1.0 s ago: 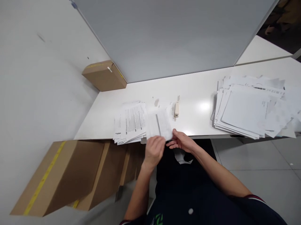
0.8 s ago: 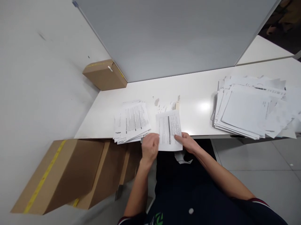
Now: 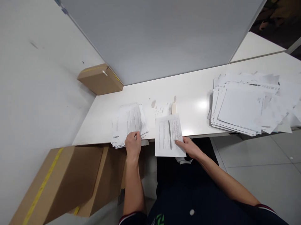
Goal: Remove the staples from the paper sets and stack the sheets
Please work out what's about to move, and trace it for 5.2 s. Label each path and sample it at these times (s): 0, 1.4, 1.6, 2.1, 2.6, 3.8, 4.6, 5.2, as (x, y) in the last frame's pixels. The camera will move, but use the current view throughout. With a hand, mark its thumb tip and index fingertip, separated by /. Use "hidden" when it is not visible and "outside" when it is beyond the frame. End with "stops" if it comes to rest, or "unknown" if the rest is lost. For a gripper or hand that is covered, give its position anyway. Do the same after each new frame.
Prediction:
printed paper set: (170, 136) (171, 117) (172, 116) (174, 124) (176, 127) (188, 132) (237, 106) (237, 109)
left hand: (138, 133)/(140, 134) (158, 123)/(157, 120) (162, 122)/(161, 119) (161, 125)/(150, 115) (158, 123)/(157, 122) (166, 121)/(172, 113) (152, 131)/(151, 127) (145, 131)/(142, 128)
right hand: (175, 141)/(172, 140) (183, 124)/(180, 120) (181, 125)/(179, 121) (194, 120)/(191, 124) (193, 124)/(196, 128) (194, 136)/(191, 135) (243, 113)/(242, 110) (224, 122)/(229, 114)

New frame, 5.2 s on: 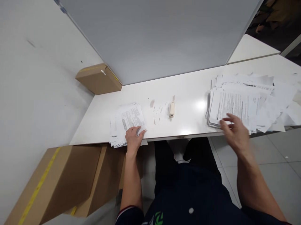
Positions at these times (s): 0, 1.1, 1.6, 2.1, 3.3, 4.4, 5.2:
printed paper set: (132, 119) (171, 137) (172, 137) (172, 138) (170, 140) (173, 126) (185, 135)
left hand: (143, 131)/(141, 128) (146, 132)/(143, 127) (144, 130)/(142, 128) (142, 129)/(142, 131) (157, 141)/(156, 138) (162, 125)/(152, 117) (164, 122)/(163, 117)
right hand: (220, 121)/(225, 113) (178, 137)/(174, 137) (178, 137)/(174, 138) (178, 138)/(174, 138) (179, 142)/(175, 139) (198, 118)/(192, 122) (190, 139)/(186, 137)

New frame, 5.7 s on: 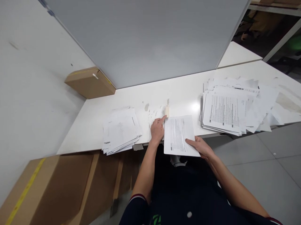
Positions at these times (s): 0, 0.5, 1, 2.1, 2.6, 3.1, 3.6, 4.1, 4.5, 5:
printed paper set: (181, 136) (187, 132) (224, 111) stops
paper set with printed tables: (121, 128) (121, 128) (122, 127) (164, 136) (162, 135) (162, 134) (160, 124) (163, 126) (162, 126) (167, 129)
left hand: (161, 124)/(166, 116) (159, 127)/(163, 119) (137, 137)/(133, 134) (141, 134)/(138, 134) (144, 137)/(145, 137) (170, 150)/(169, 147) (146, 130)/(140, 122) (150, 127)/(150, 123) (148, 129)/(143, 124) (157, 133)/(159, 130)
right hand: (185, 140)/(182, 138) (193, 137)/(192, 135) unknown

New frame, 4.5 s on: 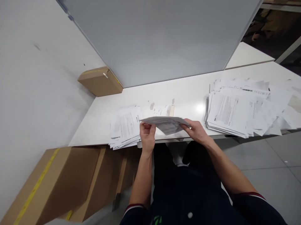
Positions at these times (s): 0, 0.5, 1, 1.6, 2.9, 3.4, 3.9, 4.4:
paper set with printed tables: (167, 124) (172, 128) (177, 135) (185, 135) (231, 110) stops
printed paper set: (128, 123) (128, 123) (128, 123) (128, 123) (131, 122) (132, 122) (136, 122) (166, 134)
left hand: (154, 126)/(149, 121) (162, 131)/(163, 129) (157, 126)/(153, 119) (168, 123)/(168, 114) (146, 132)/(143, 127) (139, 132)/(141, 132) (142, 134)/(143, 134) (148, 135)/(147, 129)
right hand: (182, 126)/(178, 125) (196, 127)/(189, 128) (186, 137)/(184, 139) (191, 140)/(189, 139) unknown

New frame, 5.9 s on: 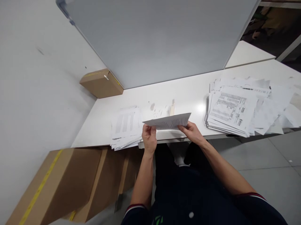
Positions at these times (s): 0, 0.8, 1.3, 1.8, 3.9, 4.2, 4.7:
printed paper set: (167, 121) (168, 121) (173, 127) (175, 127) (232, 112) stops
printed paper set: (126, 122) (126, 122) (126, 122) (126, 122) (125, 123) (127, 123) (160, 130)
left hand: (153, 127)/(153, 122) (155, 125)/(154, 121) (164, 129)/(164, 124) (161, 127)/(162, 125) (137, 133)/(133, 131) (134, 134)/(136, 135) (170, 148)/(171, 148)
right hand: (179, 126)/(175, 123) (182, 124)/(178, 123) (194, 123)/(188, 124) (192, 123)/(192, 127) (240, 115)/(253, 105) (190, 132)/(190, 125) (166, 134)/(164, 137)

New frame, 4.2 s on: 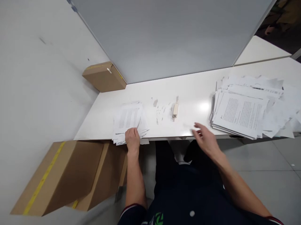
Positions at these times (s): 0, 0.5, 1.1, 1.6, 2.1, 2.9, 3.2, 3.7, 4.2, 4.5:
printed paper set: (129, 118) (164, 127) (169, 131) (168, 132) (168, 129) (172, 120) (173, 119) (173, 119) (174, 123) (174, 125)
left hand: (136, 130)/(138, 131) (173, 146)/(173, 146) (141, 128)/(135, 125) (140, 131)/(141, 129) (171, 145)/(170, 139) (158, 123)/(155, 115) (162, 121)/(158, 115) (161, 122)/(160, 117) (165, 126)/(163, 118) (166, 126)/(168, 123)
right hand: (194, 131)/(194, 124) (169, 132)/(166, 134) (174, 137)/(170, 135) (173, 137)/(170, 135) (175, 136)/(173, 133) (182, 128)/(179, 124) (181, 125)/(179, 120) (181, 125)/(179, 120) (201, 120)/(192, 122) (195, 122)/(188, 122)

